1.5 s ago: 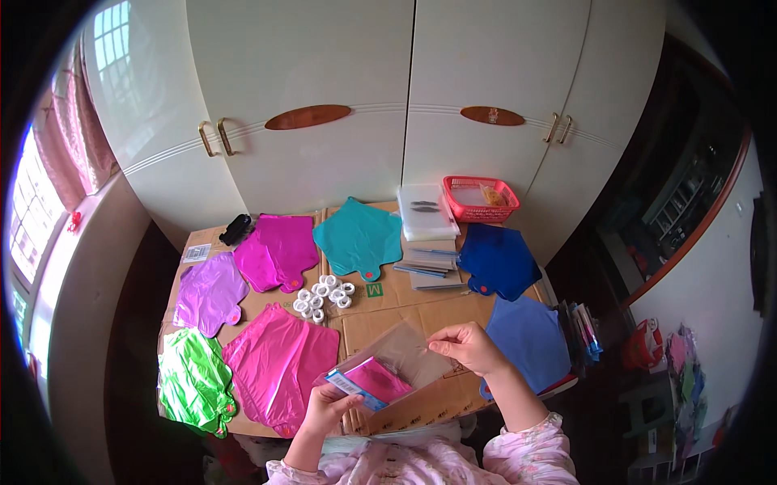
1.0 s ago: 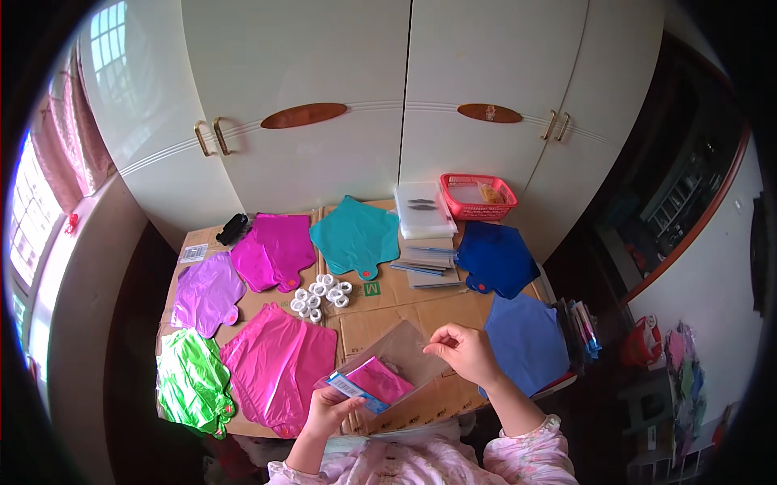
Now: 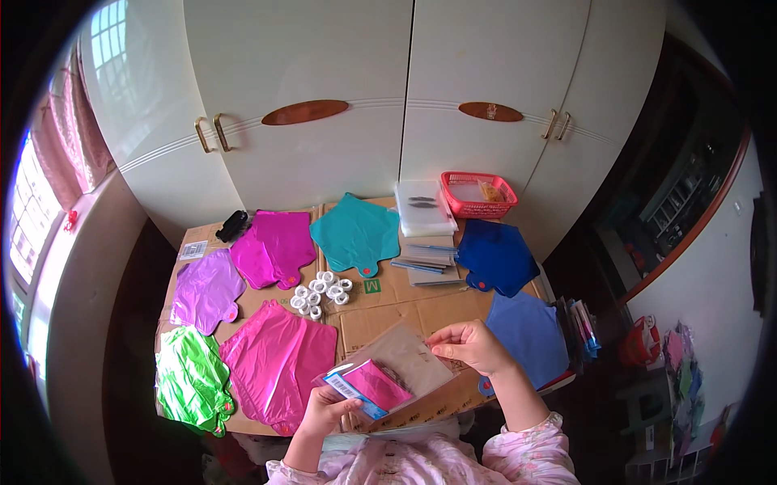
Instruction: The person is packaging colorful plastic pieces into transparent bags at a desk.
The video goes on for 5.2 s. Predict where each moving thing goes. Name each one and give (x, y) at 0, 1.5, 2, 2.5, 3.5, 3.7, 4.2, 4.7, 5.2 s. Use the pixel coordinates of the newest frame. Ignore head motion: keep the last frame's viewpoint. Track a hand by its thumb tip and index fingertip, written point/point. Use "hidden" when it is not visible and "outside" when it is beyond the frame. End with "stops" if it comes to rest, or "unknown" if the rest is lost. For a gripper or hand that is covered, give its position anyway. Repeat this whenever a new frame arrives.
clear bag with folded balloons: (386, 372) (392, 351) (390, 350) (393, 340) stops
thin clear straw: hidden hidden hidden hidden (420, 383) (413, 387) (427, 371) (417, 340) (412, 329)
left hand: (358, 403)/(360, 391) (361, 389)/(340, 362) (371, 388)/(376, 377) (394, 378)/(394, 369) (390, 381)/(389, 369) (389, 380)/(388, 372) (389, 384)/(388, 374) (388, 383)/(388, 374) (407, 391)/(409, 383)
right hand: (434, 349)/(425, 342) (419, 330)/(417, 327) (409, 346)/(403, 339) (441, 259)/(439, 259) (431, 399)/(426, 396) (419, 402)/(416, 397) (426, 394)/(424, 378) (423, 369)/(419, 356) (429, 366)/(420, 358)

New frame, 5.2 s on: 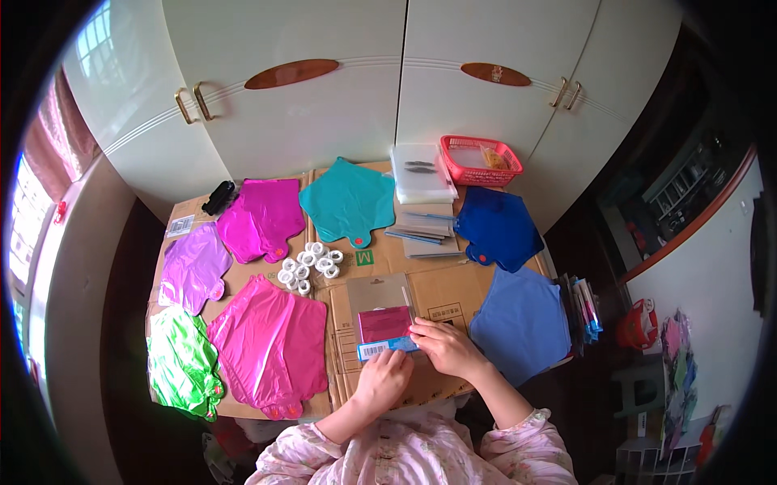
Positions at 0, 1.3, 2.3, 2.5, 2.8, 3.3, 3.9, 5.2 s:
clear bag with folded balloons: (382, 316) (383, 318) (383, 318) (388, 314) (399, 317) (560, 284) (582, 308) hidden
left hand: (401, 372)/(403, 363) (343, 373)/(335, 362) (364, 348)/(350, 344) (374, 349)/(363, 344) (377, 355)/(372, 356) (396, 357)/(405, 357) (366, 366)/(376, 366) (278, 445)/(281, 446)
right hand: (424, 345)/(415, 336) (418, 359)/(415, 338) (413, 343)/(419, 314) (409, 344)/(417, 316) (421, 352)/(413, 346) (565, 327)/(562, 328) (594, 328)/(598, 316) (272, 408)/(265, 395)

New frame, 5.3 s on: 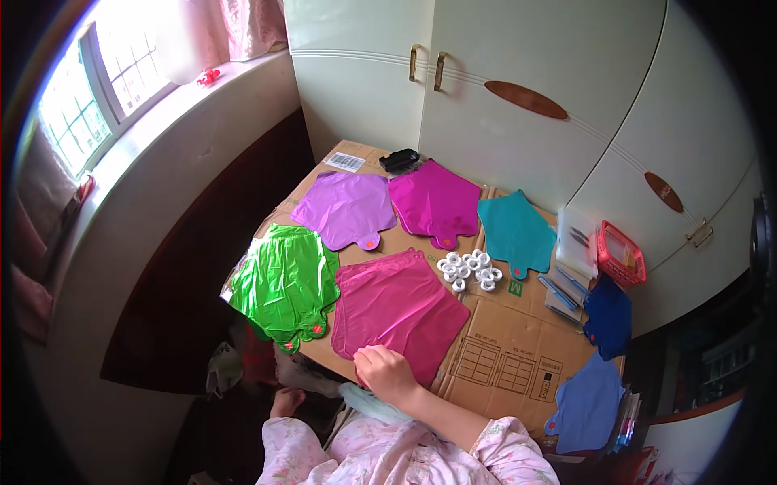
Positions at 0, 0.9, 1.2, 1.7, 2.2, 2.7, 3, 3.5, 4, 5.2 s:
pink star foil balloon: (396, 314) (398, 311) (457, 281) (540, 350) (525, 362) stops
light blue star foil balloon: (589, 404) (589, 404) (589, 404) (589, 404) (589, 404) (589, 404) (596, 404) (590, 407) (665, 432) (613, 330)
left hand: (303, 399)/(306, 401) (366, 354)/(363, 327) (375, 359)/(375, 310) (371, 356)/(370, 308) (471, 379)/(491, 365) (504, 375)/(516, 360) (548, 399)/(566, 391) (546, 398)/(552, 397) (546, 400)/(554, 397) (540, 283)/(540, 281)
right hand: (358, 367)/(360, 358) (376, 339)/(371, 330) (487, 288)/(472, 277) (526, 413)/(532, 408) (490, 405)/(498, 392) (557, 405)/(559, 406) (562, 402)/(564, 406) (573, 406)/(573, 408) (682, 435)/(682, 434) (584, 314)/(584, 315)

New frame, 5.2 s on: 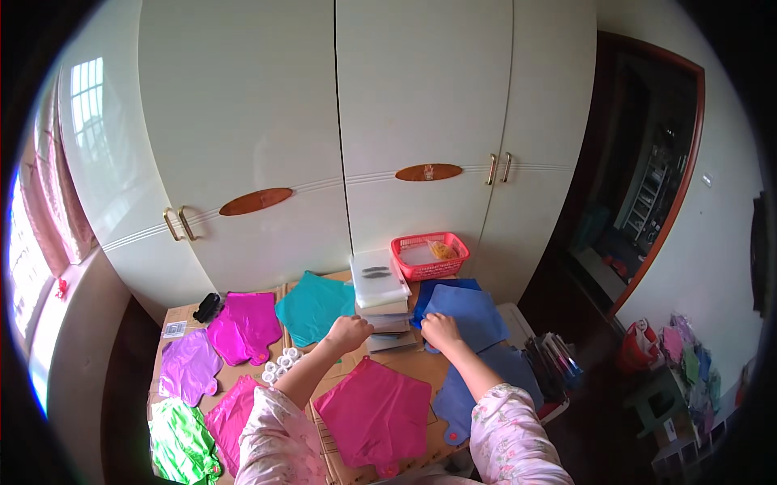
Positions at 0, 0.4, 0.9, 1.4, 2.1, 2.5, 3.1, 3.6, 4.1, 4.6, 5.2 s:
light blue star foil balloon: (466, 316) (465, 317) (464, 316) (464, 316) (460, 309) (465, 301) (474, 205) (324, 303) (324, 303) (326, 298) (289, 297)
dark blue star foil balloon: (437, 295) (437, 295) (437, 295) (437, 295) (435, 321) (446, 309) (457, 175) (280, 292) (276, 294) (283, 291) (249, 292)
teal star foil balloon: (316, 307) (316, 307) (316, 307) (316, 307) (316, 307) (316, 307) (316, 307) (316, 307) (316, 307) (313, 324) (358, 233)
left hand: (363, 335)/(363, 333) (373, 340)/(369, 338) (397, 333)/(393, 329) (409, 327)/(409, 321) (418, 330)/(415, 325) (421, 337)/(418, 335) (420, 335)/(416, 329) (281, 345)/(284, 342) (292, 353)/(301, 346) (307, 339)/(305, 332) (309, 342)/(305, 328)
right hand: (427, 326)/(428, 327) (420, 325)/(425, 323) (422, 328)/(426, 327) (421, 325)/(424, 324) (425, 318)/(428, 318) (464, 302)/(467, 301) (434, 241)/(423, 238) (313, 342)/(314, 342) (311, 335)/(313, 334) (315, 318)/(321, 317) (381, 202)/(389, 196)

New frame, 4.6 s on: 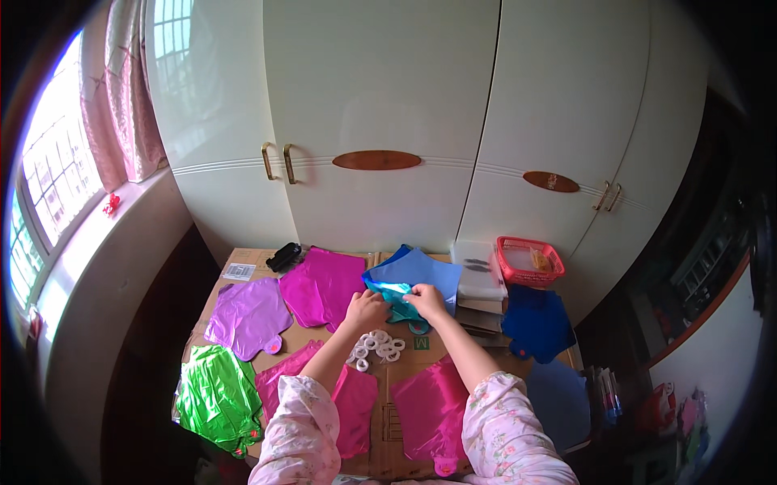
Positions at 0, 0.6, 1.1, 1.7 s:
light blue star foil balloon: (420, 278) (386, 268) (352, 258) (333, 282)
dark blue star foil balloon: (393, 263) (367, 255) (339, 246) (300, 275)
teal star foil balloon: (401, 301) (480, 223) (404, 267) (320, 313)
left hand: (389, 315)/(388, 307) (390, 319)/(388, 302) (308, 319)/(304, 308) (306, 330)/(305, 315)
right hand: (404, 295)/(410, 295) (513, 198)/(520, 195) (330, 284)/(331, 283) (332, 319)/(333, 317)

